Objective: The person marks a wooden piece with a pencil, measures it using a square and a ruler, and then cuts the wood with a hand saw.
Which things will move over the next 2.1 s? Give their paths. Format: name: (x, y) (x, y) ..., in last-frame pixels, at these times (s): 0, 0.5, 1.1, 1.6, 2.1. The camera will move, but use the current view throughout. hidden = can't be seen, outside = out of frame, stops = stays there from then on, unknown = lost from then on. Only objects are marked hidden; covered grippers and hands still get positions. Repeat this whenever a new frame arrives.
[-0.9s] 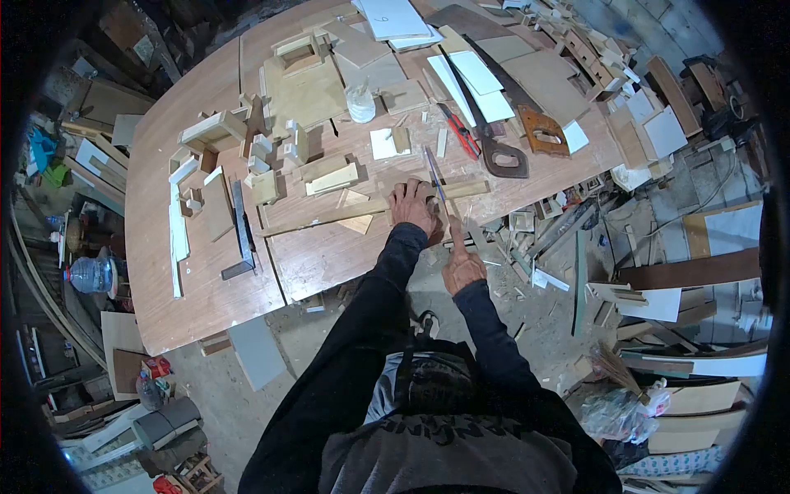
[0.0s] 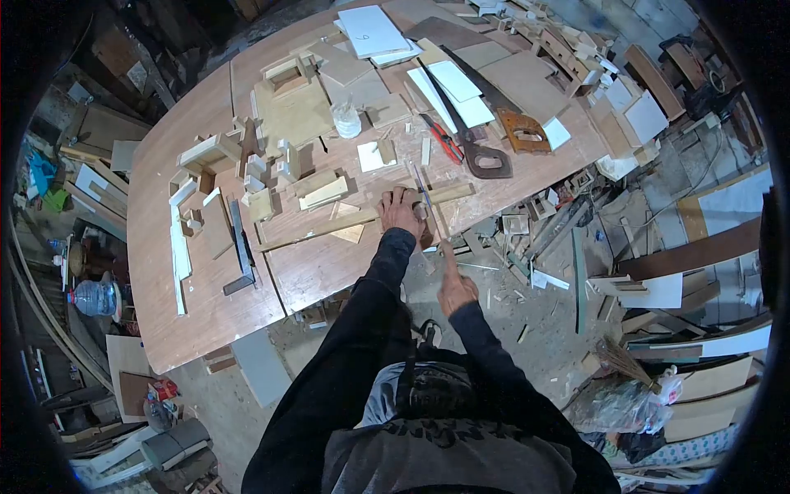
thin-bladed hand saw: (431, 216) (433, 216) (441, 234) (430, 207) (436, 225)

